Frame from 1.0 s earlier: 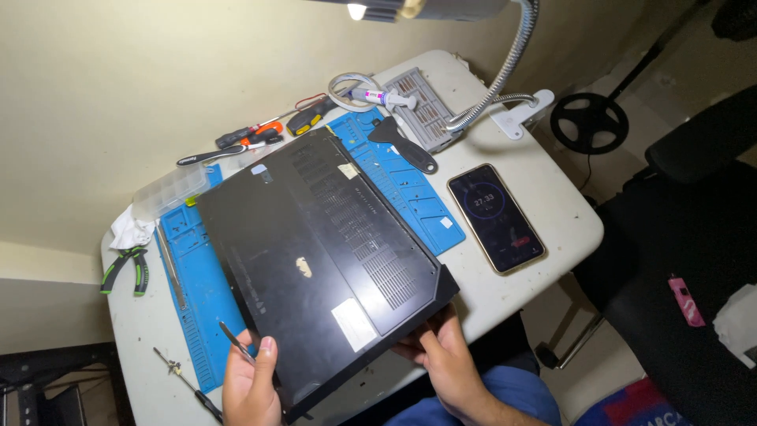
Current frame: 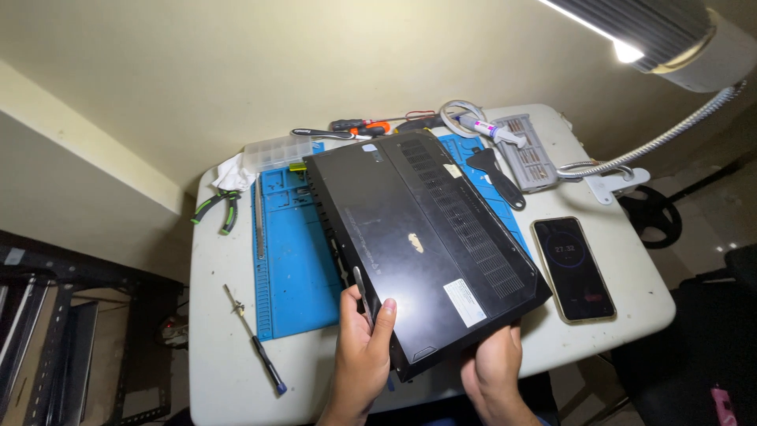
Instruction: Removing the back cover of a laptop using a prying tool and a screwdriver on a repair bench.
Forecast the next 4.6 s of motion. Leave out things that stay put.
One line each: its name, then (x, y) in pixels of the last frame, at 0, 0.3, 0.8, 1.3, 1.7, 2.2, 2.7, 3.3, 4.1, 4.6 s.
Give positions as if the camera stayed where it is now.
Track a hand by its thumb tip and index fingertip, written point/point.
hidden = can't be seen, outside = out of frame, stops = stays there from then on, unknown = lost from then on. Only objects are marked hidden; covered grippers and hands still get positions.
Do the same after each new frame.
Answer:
black laptop: (423, 246) (412, 248) (412, 245) (410, 252) (410, 249) (414, 249) (425, 263) (393, 273) (387, 258) (386, 258)
thin metal prying tool: (363, 296) (333, 301) (318, 210) (365, 137) (373, 137) (368, 134) (319, 173) (259, 290) (266, 277) (268, 277)
left hand: (389, 301)/(385, 295) (364, 308)/(351, 294) (324, 202)/(300, 238) (372, 138)/(353, 158) (384, 139)/(365, 138) (387, 145)/(355, 148) (338, 173)/(312, 193) (281, 280)/(270, 298) (284, 274)/(277, 292) (292, 276)/(278, 289)
right hand: (495, 299)/(500, 285) (497, 319)/(500, 292) (492, 328)/(486, 313) (488, 330)/(487, 298) (487, 328)/(487, 293) (491, 329)/(493, 295) (556, 306)/(537, 278) (495, 219)/(482, 209) (452, 187)/(476, 188) (451, 191)/(474, 190)

